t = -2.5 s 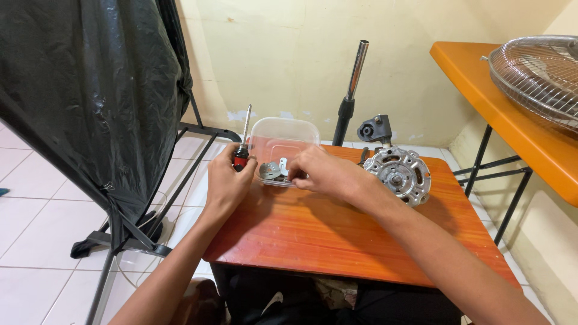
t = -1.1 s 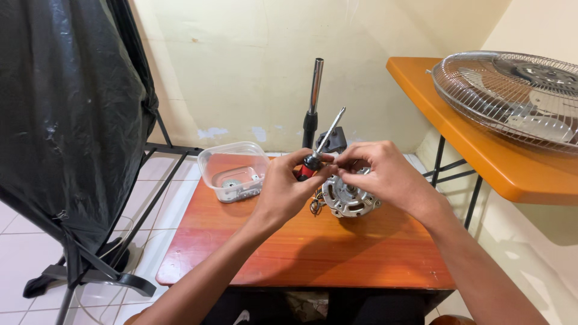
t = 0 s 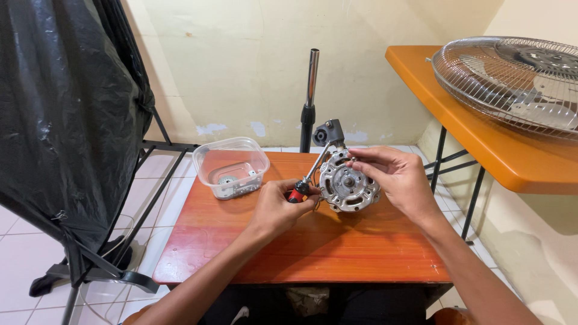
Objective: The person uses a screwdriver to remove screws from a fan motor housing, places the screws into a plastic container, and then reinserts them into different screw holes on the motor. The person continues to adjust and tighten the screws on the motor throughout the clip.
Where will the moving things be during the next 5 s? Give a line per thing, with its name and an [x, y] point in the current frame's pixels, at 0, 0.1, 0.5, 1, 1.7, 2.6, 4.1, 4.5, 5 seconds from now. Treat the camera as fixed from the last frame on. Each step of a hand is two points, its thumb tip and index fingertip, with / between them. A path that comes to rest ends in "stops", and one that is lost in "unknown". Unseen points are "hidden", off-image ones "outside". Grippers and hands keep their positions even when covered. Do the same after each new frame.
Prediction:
red and black screwdriver: [303, 184] [303, 184] [299, 182] [303, 184] [336, 173] [351, 176] [339, 152] [366, 133] [363, 134]
metal fan motor: [349, 181] [349, 181] [349, 181] [346, 177] [358, 170] [369, 169] [367, 168] [371, 171] [372, 172]
small metal screw: [350, 162] [347, 164] [323, 175] [323, 174] hidden hidden hidden hidden hidden
left hand: [315, 199]/[316, 194] [315, 199]/[316, 193] [315, 194]/[315, 188] [317, 199]/[317, 196] [341, 184]/[335, 171] [348, 187]/[350, 170] [350, 158]/[350, 146] [379, 144]/[372, 135] [376, 145]/[366, 143]
right hand: [360, 167]/[352, 151] [358, 170]/[349, 154] [339, 188]/[331, 177] [338, 183]/[330, 174] [361, 152]/[353, 144] [374, 144]/[367, 137] [376, 145]/[369, 139] [378, 147]/[383, 127] [379, 150]/[375, 135]

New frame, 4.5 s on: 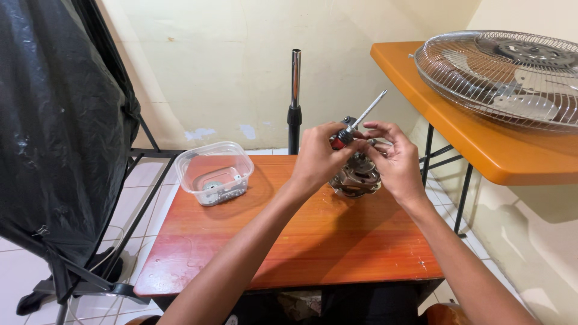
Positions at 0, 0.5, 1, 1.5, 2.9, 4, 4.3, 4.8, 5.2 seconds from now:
red and black screwdriver: [348, 133] [345, 134] [322, 146] [298, 173] [297, 173] [307, 175] stops
metal fan motor: [356, 170] [357, 171] [361, 173] [354, 187] stops
left hand: [361, 142]/[355, 134] [358, 144]/[349, 142] [334, 160]/[324, 161] [317, 176]/[313, 183] [317, 176]/[319, 175] [328, 186]/[325, 184] [327, 187]/[322, 186] stops
right hand: [361, 145]/[365, 125] [363, 149]/[359, 134] [385, 149]/[371, 155] [382, 174]/[372, 179] [347, 191]/[340, 169] [354, 198]/[344, 176] [352, 195]/[342, 173] [351, 192]/[342, 168] [350, 190]/[342, 174]

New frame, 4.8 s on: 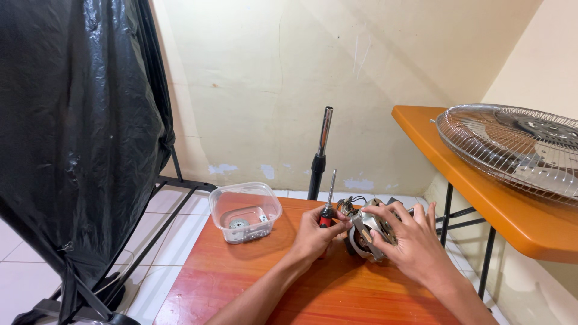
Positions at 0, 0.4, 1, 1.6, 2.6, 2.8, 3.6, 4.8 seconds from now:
red and black screwdriver: [328, 210] [325, 211] [337, 218] [328, 211] [341, 200] [345, 206] [355, 199] [339, 213]
metal fan motor: [372, 231] [373, 231] [368, 228] [369, 228] [374, 227] [377, 222] [383, 215] [389, 228]
left hand: [348, 224]/[341, 222] [345, 226]/[339, 222] [344, 226]/[346, 212] [336, 222]/[339, 211] [369, 228]/[354, 192] [367, 246]/[360, 195] [365, 231]/[366, 191] [344, 228]/[334, 224]
right hand: [372, 234]/[365, 209] [371, 232]/[365, 215] [371, 228]/[365, 210] [370, 228]/[364, 211] [374, 235]/[382, 191] [379, 240]/[412, 185] [400, 231]/[396, 192] [388, 251]/[408, 202]

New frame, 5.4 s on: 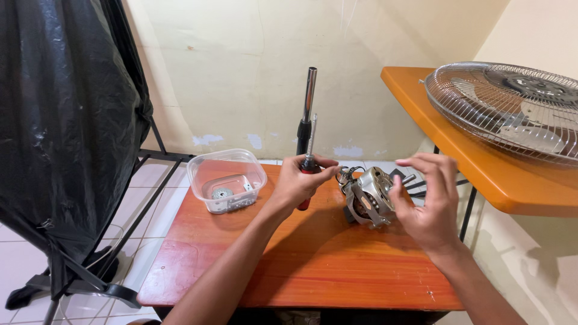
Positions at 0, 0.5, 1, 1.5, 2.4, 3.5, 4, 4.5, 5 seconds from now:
red and black screwdriver: [308, 162] [323, 154] [363, 161] [407, 171] [409, 168] [404, 165] stops
left hand: [333, 171]/[332, 172] [358, 150]/[357, 148] [317, 98]/[321, 89] [333, 185]/[336, 178] [348, 190]/[348, 183] [342, 188]/[343, 176] [343, 188]/[342, 176] [345, 188]/[340, 176] [345, 186]/[337, 175]
right hand: [396, 180]/[407, 164] [332, 195]/[331, 176] [375, 195]/[360, 187] [425, 178]/[416, 169] [426, 184]/[414, 165] [417, 176]/[402, 157] [423, 158]/[439, 138] [426, 148]/[438, 145] [435, 151]/[446, 156]

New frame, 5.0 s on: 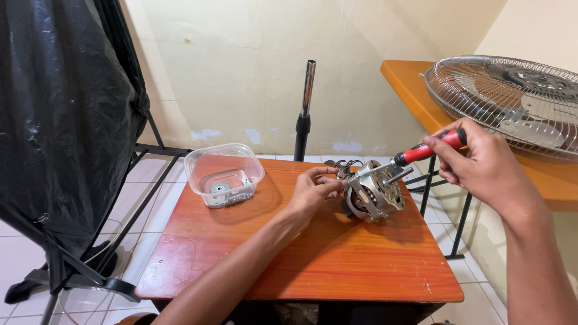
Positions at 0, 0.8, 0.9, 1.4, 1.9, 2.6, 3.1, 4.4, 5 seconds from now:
left hand: [343, 184]/[336, 173] [343, 183]/[335, 172] [343, 183]/[336, 173] [346, 186]/[345, 175] [345, 187]/[346, 182] [346, 186]/[342, 179] stops
right hand: [434, 148]/[446, 153] [440, 135]/[432, 120] [432, 134]/[428, 130] [438, 134]/[433, 123] [438, 136]/[433, 126] [438, 128]/[433, 115] [440, 119]/[430, 102] [436, 128]/[436, 94] [430, 127]/[430, 103]

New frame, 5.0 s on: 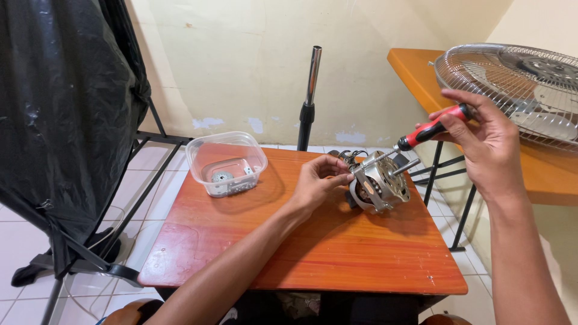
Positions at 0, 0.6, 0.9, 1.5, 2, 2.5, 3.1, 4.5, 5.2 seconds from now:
right hand: [443, 117]/[444, 92] [442, 116]/[446, 92] [453, 119]/[450, 88] [455, 113]/[448, 85] [442, 117]/[444, 94] [438, 119]/[446, 93] [440, 132]/[447, 93] [444, 121]/[449, 100] [444, 118]/[444, 104]

